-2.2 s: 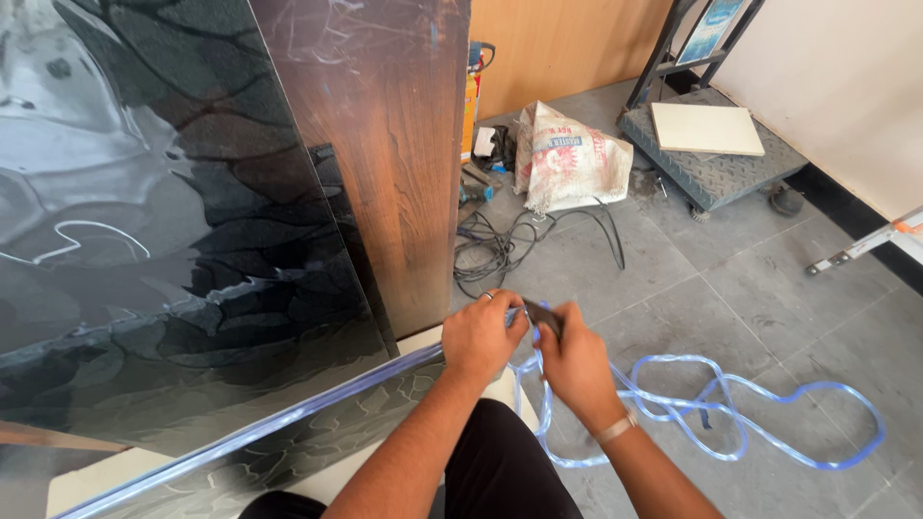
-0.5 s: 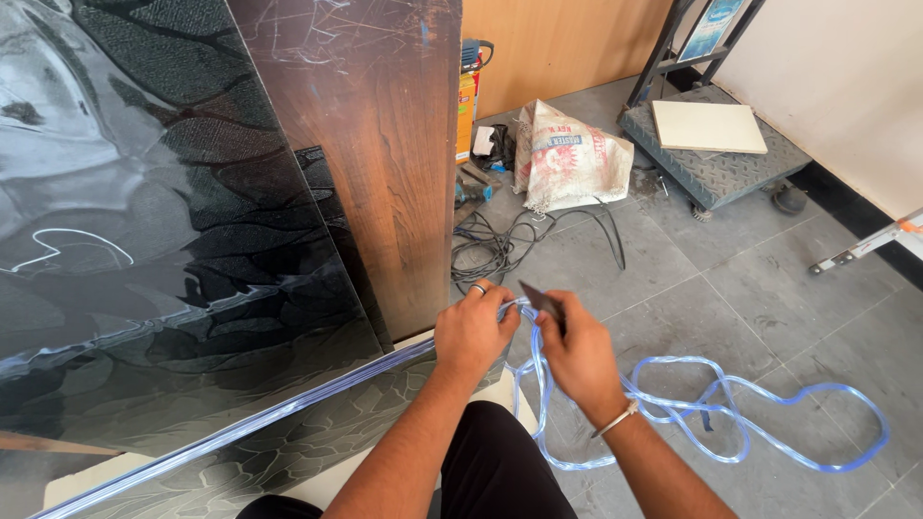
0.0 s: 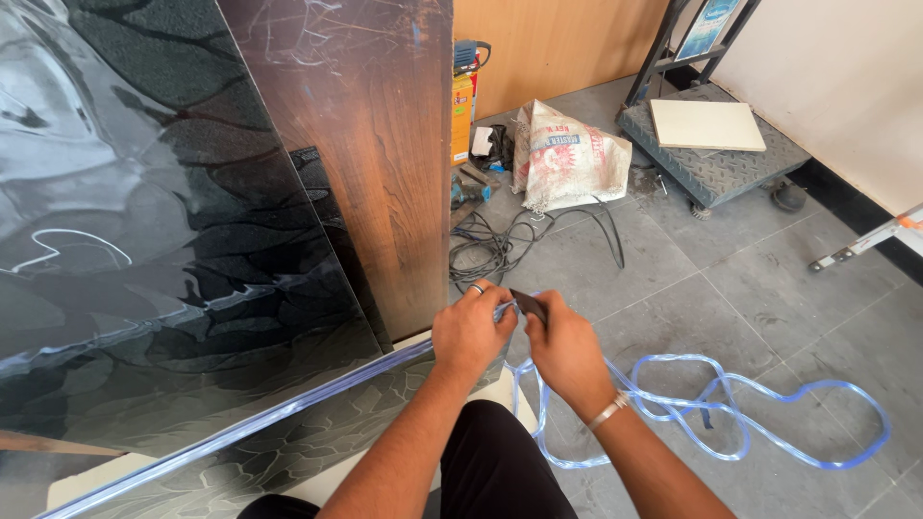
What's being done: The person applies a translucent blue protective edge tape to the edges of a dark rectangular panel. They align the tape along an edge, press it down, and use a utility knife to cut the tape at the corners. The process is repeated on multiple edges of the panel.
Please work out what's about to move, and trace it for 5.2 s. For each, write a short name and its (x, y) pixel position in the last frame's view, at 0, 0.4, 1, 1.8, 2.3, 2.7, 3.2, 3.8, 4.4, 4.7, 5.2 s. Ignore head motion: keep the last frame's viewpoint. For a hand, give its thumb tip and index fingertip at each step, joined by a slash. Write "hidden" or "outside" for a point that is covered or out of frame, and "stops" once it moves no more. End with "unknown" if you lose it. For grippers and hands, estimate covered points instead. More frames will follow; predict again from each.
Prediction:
dark textured glass panel: (310, 440) (312, 441) (331, 435) (329, 438) (332, 432) (330, 436) (326, 437) (339, 430) (331, 435) (330, 435) (340, 433)
translucent blue edge tape: (539, 386) (542, 384) (546, 404) (540, 351) (537, 346) (537, 358) (537, 361) (541, 350) (549, 354) stops
dark cutting knife: (529, 304) (527, 301) (533, 314) (560, 272) (545, 285) (535, 304) (536, 310) (545, 298) stops
left hand: (515, 304)/(508, 294) (516, 306)/(508, 296) (516, 306)/(510, 296) (516, 306)/(512, 300) (516, 307)/(508, 300) (519, 311)/(509, 303) (519, 311)/(511, 302) (518, 310)/(509, 299) (507, 339)/(506, 297) (507, 344)/(496, 306) (506, 340)/(494, 308)
right hand: (530, 315)/(537, 302) (531, 316)/(537, 304) (530, 319)/(538, 304) (554, 287)/(555, 258) (544, 293)/(548, 285) (537, 314)/(546, 302) (536, 320)/(547, 310) (542, 307)/(522, 275) (557, 314)/(543, 286) (560, 311)/(551, 283) (557, 306)/(551, 278)

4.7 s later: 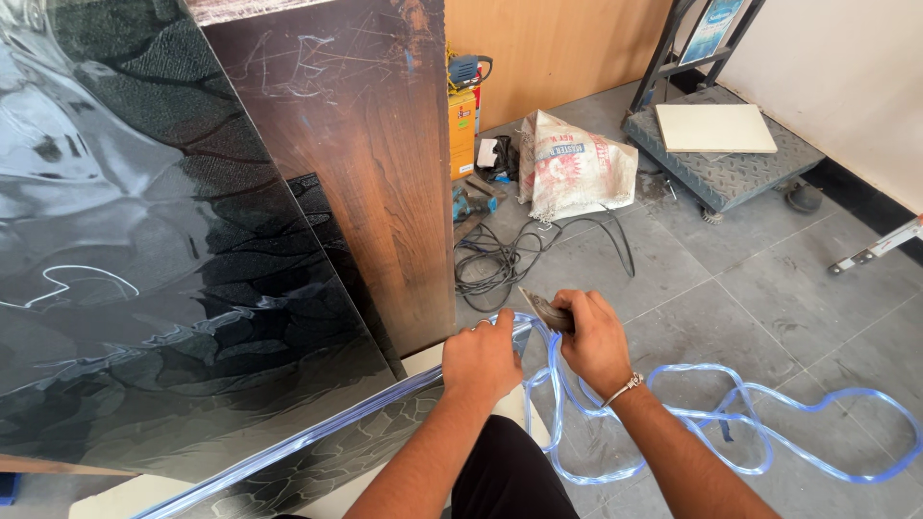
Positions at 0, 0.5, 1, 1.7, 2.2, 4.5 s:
dark textured glass panel: (339, 456) (348, 453) (348, 457) outside outside hidden
translucent blue edge tape: (554, 368) (557, 365) (533, 388) (544, 400) (527, 447) (527, 447)
dark cutting knife: (548, 311) (546, 310) (546, 320) (546, 325) (538, 332) hidden
left hand: (514, 359)/(503, 321) (513, 356)/(500, 323) (503, 339)/(516, 305) (411, 411)/(395, 371) outside outside
right hand: (567, 325)/(556, 297) (563, 320)/(556, 292) (532, 315)/(538, 294) (517, 343)/(513, 297) (479, 371)/(499, 310) unknown

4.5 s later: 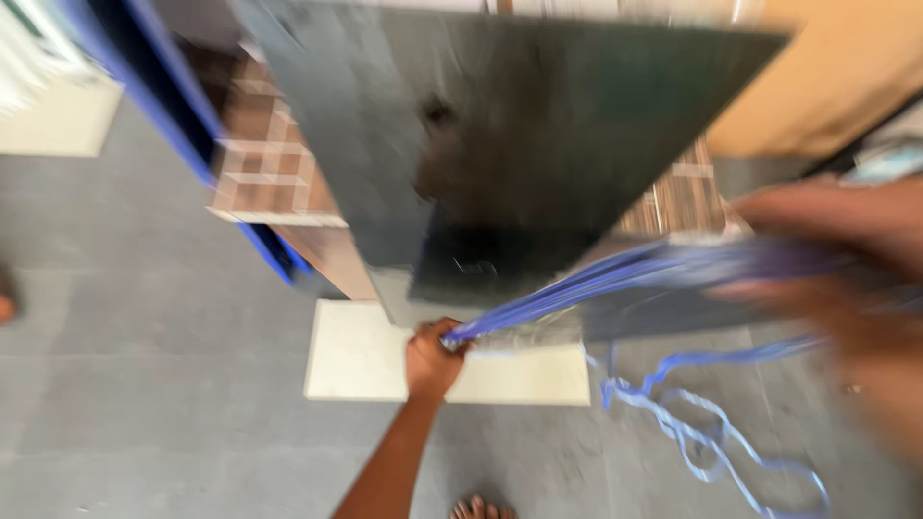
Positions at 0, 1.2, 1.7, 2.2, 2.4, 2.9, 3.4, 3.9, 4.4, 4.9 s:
dark textured glass panel: (649, 306) (556, 347) (574, 309) (490, 333) (486, 350) (495, 330) (527, 318) (550, 329) (545, 316) (551, 321)
translucent blue edge tape: (671, 368) (646, 364) (628, 259) (380, 147) (385, 192) (663, 222) (696, 200) (757, 138) (790, 147) (780, 161)
dark cutting knife: hidden (782, 206) (657, 182) stops
left hand: (479, 333)/(467, 313) (358, 259)/(318, 182) (366, 217)/(331, 143) (371, 208)/(343, 100) (373, 215)/(345, 81) (375, 206)/(363, 91) (393, 203)/(397, 104) (520, 234)/(509, 149) (470, 201)/(474, 113) (583, 220)/(583, 142)
right hand: (683, 301)/(706, 231) (828, 174)/(797, 164) (873, 66)/(879, 47) (431, 199)/(442, 166) (441, 215)/(448, 210) (906, 296)/(866, 237) outside/(860, 199) (898, 129)/(860, 112) outside/(886, 135) (906, 178)/(870, 157)

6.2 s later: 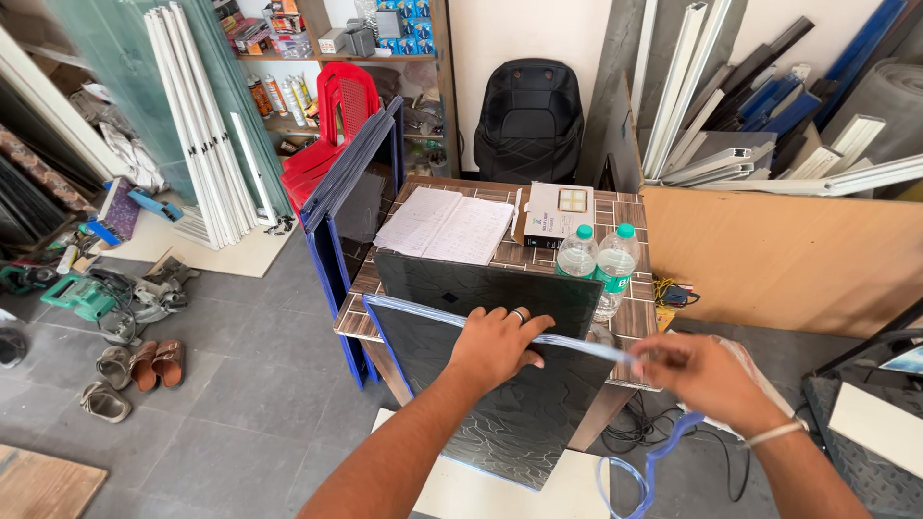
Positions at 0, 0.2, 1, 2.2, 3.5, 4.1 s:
dark textured glass panel: (490, 404) (490, 401) (471, 373) (483, 380) (457, 371) (450, 373)
translucent blue edge tape: (591, 347) (592, 360) (629, 340) (632, 357) (578, 337) (574, 334)
left hand: (542, 362)/(547, 316) (542, 354)/(553, 314) (579, 353)/(583, 297) (597, 367)/(596, 333) (456, 312)/(460, 303) (451, 322)/(461, 300)
right hand: (633, 370)/(633, 358) (648, 408)/(644, 387) (672, 355)/(674, 343) (654, 364)/(649, 359) (503, 358)/(505, 311) (475, 346)/(475, 301)

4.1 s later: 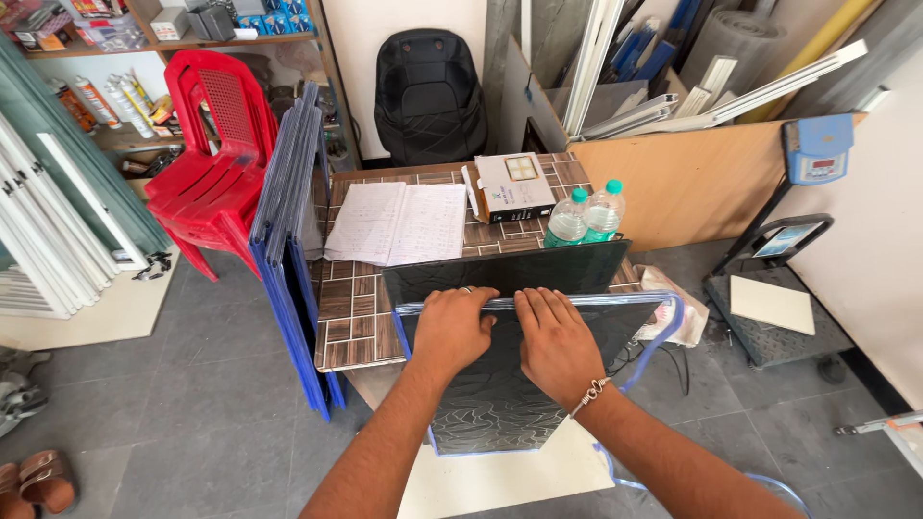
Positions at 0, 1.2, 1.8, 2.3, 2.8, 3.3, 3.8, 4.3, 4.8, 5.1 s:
dark textured glass panel: (512, 375) (505, 372) (507, 375) (510, 378) (503, 374) (520, 377) (518, 370) (532, 362) (581, 326) (577, 313)
translucent blue edge tape: (635, 297) (619, 295) (613, 296) (615, 299) (609, 298) (613, 297) (571, 294) (631, 298) (642, 296) (677, 294)
left hand: (491, 322)/(495, 295) (456, 340)/(461, 292) (428, 350)/(429, 294) (422, 347)/(414, 299) (409, 345)/(414, 297) (410, 342)/(415, 293) (409, 340)/(409, 290) (614, 302)/(606, 291) (647, 292)/(642, 283) (647, 299)/(647, 289)
right hand: (530, 338)/(521, 291) (510, 342)/(494, 291) (508, 346)/(494, 293) (510, 343)/(494, 294) (503, 340)/(493, 292) (471, 339)/(453, 292) (640, 323)/(630, 278) (645, 308)/(637, 289) (645, 298)/(632, 299) (641, 288)/(640, 287)

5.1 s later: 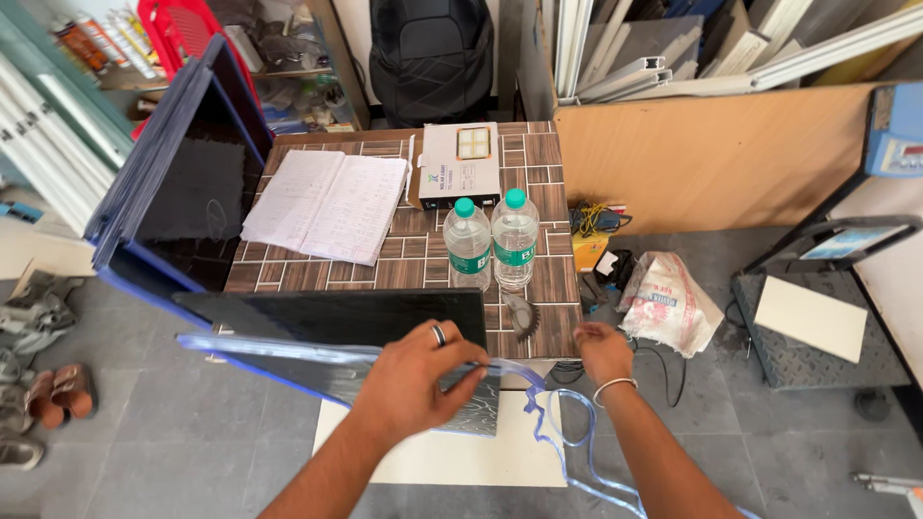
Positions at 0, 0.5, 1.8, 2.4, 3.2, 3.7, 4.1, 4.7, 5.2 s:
dark textured glass panel: (368, 386) (336, 372) (318, 412) (324, 403) (325, 408) (323, 404) (320, 406) (322, 410) (321, 402)
translucent blue edge tape: (519, 372) (509, 375) (510, 376) (470, 356) (500, 399) (513, 403) (476, 434) (466, 477) (468, 469)
dark cutting knife: (522, 314) (525, 317) (502, 388) (510, 358) (543, 357) (555, 344) (511, 378) (515, 364) (517, 378)
right hand: (563, 318)/(568, 313) (512, 324)/(547, 303) (490, 413)/(512, 400) (500, 388)/(523, 378) (520, 370)/(547, 342) (538, 365)/(553, 355) (496, 396)/(512, 393) (499, 394)/(523, 384) (501, 393)/(526, 381)

